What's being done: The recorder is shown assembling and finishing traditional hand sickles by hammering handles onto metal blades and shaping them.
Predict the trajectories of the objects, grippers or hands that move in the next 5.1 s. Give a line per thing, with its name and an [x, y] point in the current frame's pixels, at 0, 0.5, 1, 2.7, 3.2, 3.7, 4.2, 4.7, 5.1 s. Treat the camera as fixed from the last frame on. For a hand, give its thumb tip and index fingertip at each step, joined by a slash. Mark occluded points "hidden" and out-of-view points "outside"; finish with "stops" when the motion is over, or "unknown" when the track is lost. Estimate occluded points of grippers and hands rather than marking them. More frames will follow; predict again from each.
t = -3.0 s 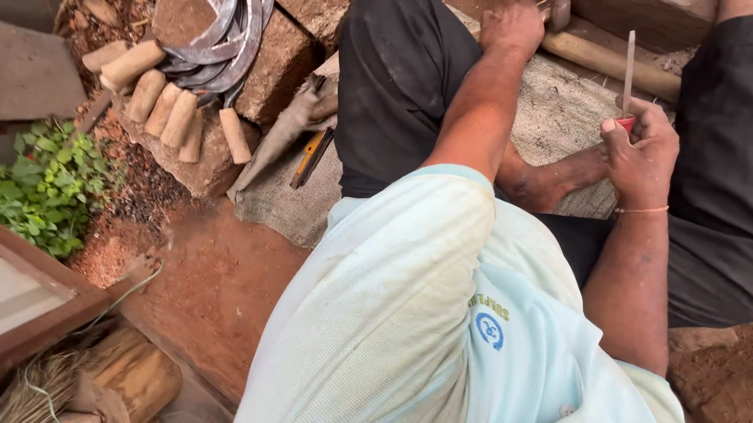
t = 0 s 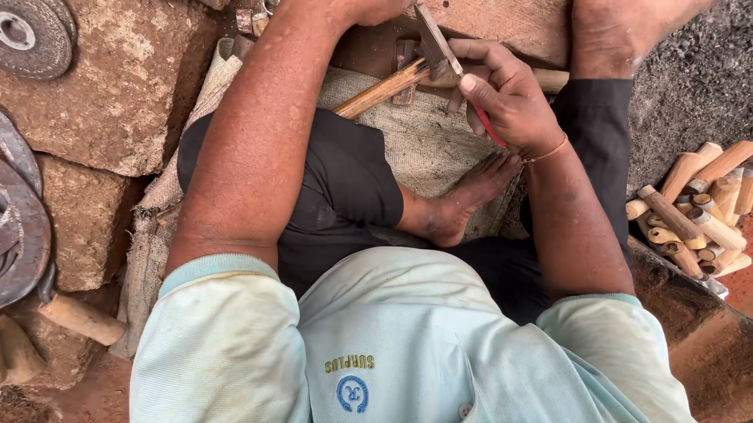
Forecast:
metal file with red handle: [456, 68] [448, 50] [462, 75] [460, 81] [438, 38] [464, 73] [466, 82] [445, 44] [444, 36]
right hand: [462, 79]/[450, 48] [452, 68]/[441, 32] [468, 98]/[460, 61] [468, 103]/[467, 65] [450, 79]/[452, 39] [477, 95]/[464, 56] [476, 104]/[472, 70] [458, 70]/[451, 32] [453, 56]/[440, 19]

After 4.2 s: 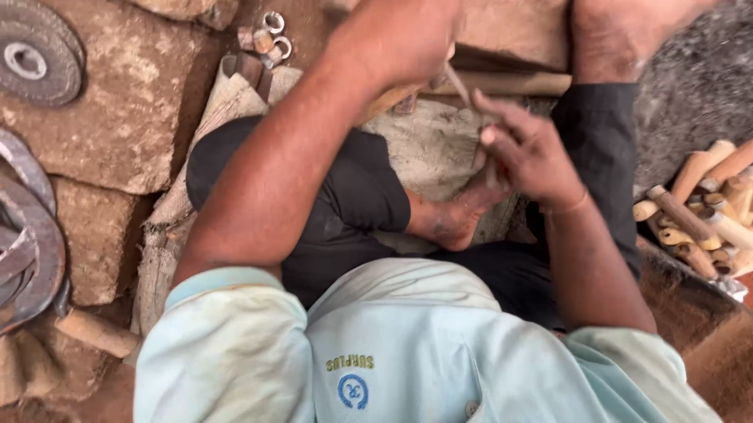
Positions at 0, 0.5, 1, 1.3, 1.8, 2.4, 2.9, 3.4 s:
metal file with red handle: [468, 99] [447, 62] [445, 54] [437, 47] [442, 56] [441, 55] [428, 41] [453, 71]
left hand: [436, 43]/[429, 42] [419, 24]/[411, 28] [407, 2]/[398, 2] outside [401, 3]/outside [394, 7]/[394, 7] outside [418, 2]/outside
right hand: [479, 121]/[474, 87] [460, 89]/[452, 51] [454, 75]/[441, 39] [456, 74]/[442, 41] [458, 86]/[448, 48] [451, 84]/[442, 48] [440, 71]/[429, 39] [460, 109]/[455, 84]

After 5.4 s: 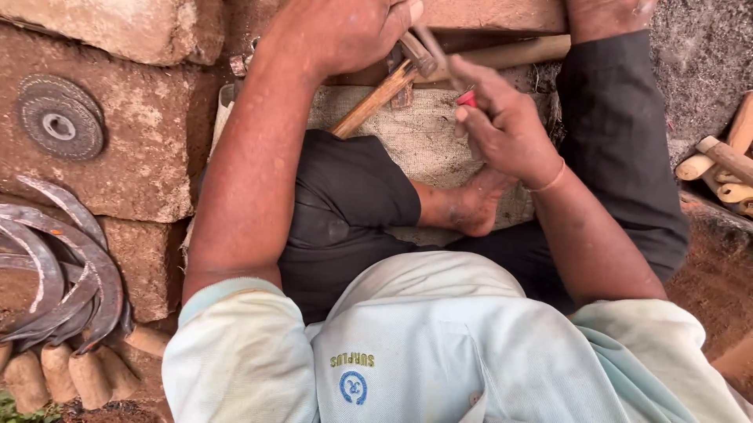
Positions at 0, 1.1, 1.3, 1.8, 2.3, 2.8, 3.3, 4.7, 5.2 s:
metal file with red handle: [447, 68] [425, 44] [451, 83] [451, 58] [419, 28] [449, 65] [441, 45] [437, 67] [446, 56]
left hand: [414, 11]/[399, 11] [409, 19]/[400, 13] [404, 38]/[404, 32] [389, 24]/[390, 15] outside [392, 17]/[392, 13] outside [379, 24]/[380, 20] [381, 14]/[380, 14]
right hand: [458, 110]/[456, 58] [446, 85]/[433, 36] [466, 108]/[453, 68] [456, 86]/[440, 53] [443, 65]/[421, 26] [462, 94]/[451, 51] [452, 80]/[433, 36] [447, 88]/[432, 57] [447, 88]/[436, 54]

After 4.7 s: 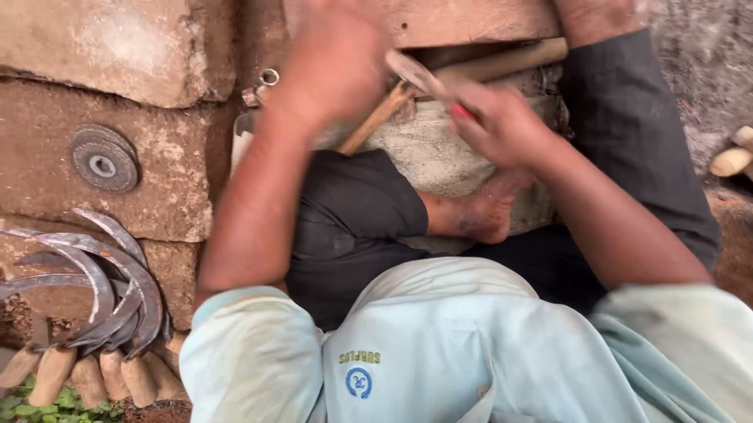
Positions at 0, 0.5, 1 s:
metal file with red handle: [433, 88] [442, 77] [403, 52]
left hand: [375, 54]/[376, 50] [376, 46]/[375, 45] [359, 27]/[359, 26]
right hand: [446, 106]/[429, 78] [445, 106]/[432, 75] [427, 79]/[408, 53]

